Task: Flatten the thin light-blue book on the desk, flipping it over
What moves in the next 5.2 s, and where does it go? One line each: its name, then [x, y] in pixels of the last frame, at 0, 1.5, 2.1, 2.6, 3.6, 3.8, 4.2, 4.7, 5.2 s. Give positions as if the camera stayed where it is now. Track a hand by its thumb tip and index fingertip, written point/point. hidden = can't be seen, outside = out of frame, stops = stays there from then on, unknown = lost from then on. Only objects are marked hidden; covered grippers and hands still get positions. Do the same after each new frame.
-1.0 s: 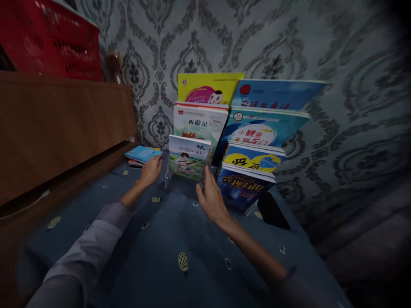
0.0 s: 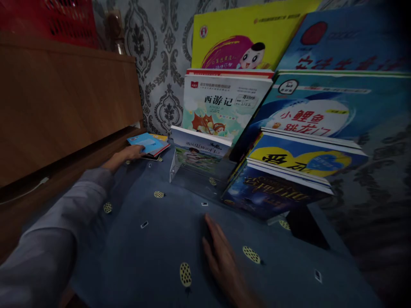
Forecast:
thin light-blue book: [147, 143] [151, 226] [229, 293] [234, 296] [228, 293] [226, 290] stops
left hand: [146, 152]/[145, 149] [150, 205]/[151, 190] [209, 245]/[210, 221] [207, 244]/[211, 230] [237, 249]/[249, 241] [238, 251]/[251, 242] [241, 260]/[256, 256] outside outside
right hand: [205, 239]/[206, 216] [224, 256]/[214, 235] [251, 255]/[239, 234] [254, 255]/[243, 238] [252, 250]/[244, 234] [251, 247]/[245, 230] [254, 247]/[247, 228] [249, 251]/[239, 231] [248, 251]/[236, 233]

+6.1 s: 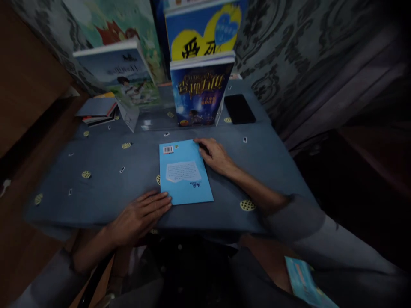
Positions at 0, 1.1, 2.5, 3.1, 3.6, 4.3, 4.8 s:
thin light-blue book: [184, 171] [180, 181] [181, 179] [178, 178] [179, 181] [177, 165] [178, 166]
left hand: [159, 214]/[176, 205] [187, 154]/[190, 144] [208, 165]/[202, 169] [210, 171]/[204, 171] [174, 218]/[193, 188] [194, 194]/[196, 184] [193, 192]/[195, 187]
right hand: [200, 150]/[191, 143] [216, 152]/[208, 149] [229, 144]/[218, 138] [217, 153]/[210, 153] [214, 158]/[204, 157] [197, 159]/[187, 154] [203, 181]/[191, 176]

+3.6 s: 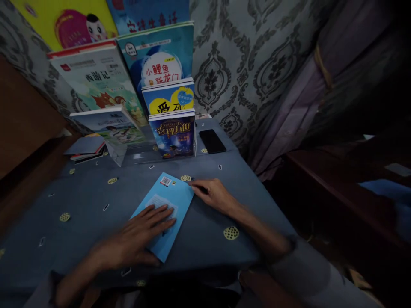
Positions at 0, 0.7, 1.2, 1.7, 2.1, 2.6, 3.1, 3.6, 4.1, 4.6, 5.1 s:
thin light-blue book: [162, 214] [160, 196] stops
left hand: [158, 259]/[175, 221] [177, 227]/[178, 216] [175, 224]/[178, 219] [173, 220]/[180, 211] [177, 183]/[180, 176] [163, 185]/[164, 173] [144, 185]/[142, 166] [146, 184]/[145, 167] [145, 185]/[147, 171] [153, 185]/[157, 173] [169, 181]/[176, 172]
right hand: [193, 187]/[184, 187] [179, 189]/[169, 185] [184, 212]/[173, 207] [188, 228]/[173, 224] [188, 229]/[175, 226] [185, 230]/[173, 226] [148, 192]/[142, 182] [169, 180]/[165, 170] [169, 180]/[165, 171] [172, 170]/[168, 163] [175, 163]/[170, 159]

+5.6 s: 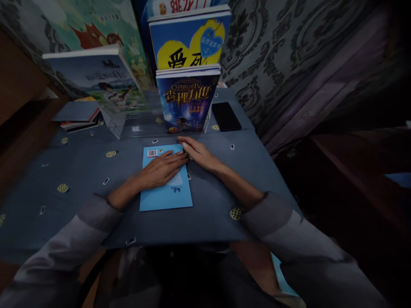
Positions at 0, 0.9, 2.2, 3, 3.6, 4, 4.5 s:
thin light-blue book: [165, 176] [166, 176] [168, 205] [173, 173] stops
left hand: [180, 170]/[189, 161] [159, 189]/[165, 169] [142, 198]/[147, 169] [155, 163]/[157, 155] [155, 159]/[158, 148] stops
right hand: [181, 143]/[173, 138] [175, 162]/[169, 151] [197, 199]/[185, 190] [192, 176]/[189, 170] [158, 160]/[152, 147] [181, 156]/[175, 146] [187, 153]/[187, 141]

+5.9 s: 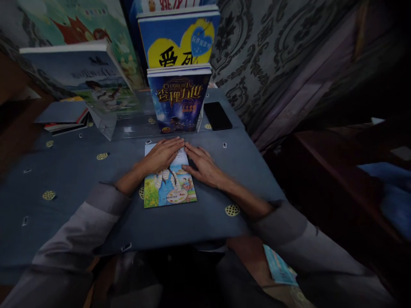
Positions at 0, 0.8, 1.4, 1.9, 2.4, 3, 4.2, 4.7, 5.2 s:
left hand: [177, 152]/[186, 144] [182, 172]/[192, 164] [187, 208]/[196, 194] [182, 224]/[186, 201] [158, 228]/[162, 203] [157, 207]/[161, 191] [154, 173]/[151, 155] [151, 172]/[150, 156] [149, 170]/[150, 155]
right hand: [181, 166]/[180, 147] [190, 185]/[184, 169] [203, 211]/[191, 200] [205, 214]/[190, 204] [200, 217]/[184, 205] [171, 220]/[161, 203] [172, 162]/[172, 149] stops

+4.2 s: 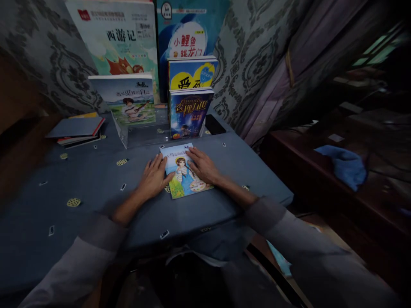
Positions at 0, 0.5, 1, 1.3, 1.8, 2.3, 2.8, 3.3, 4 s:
left hand: [173, 172]/[167, 159] [170, 172]/[166, 159] [169, 171]/[166, 158] [172, 170]/[166, 159] [172, 162]/[168, 154] [174, 162]/[170, 152] [174, 163]/[174, 149] [173, 161]/[177, 150] [186, 158]/[191, 147]

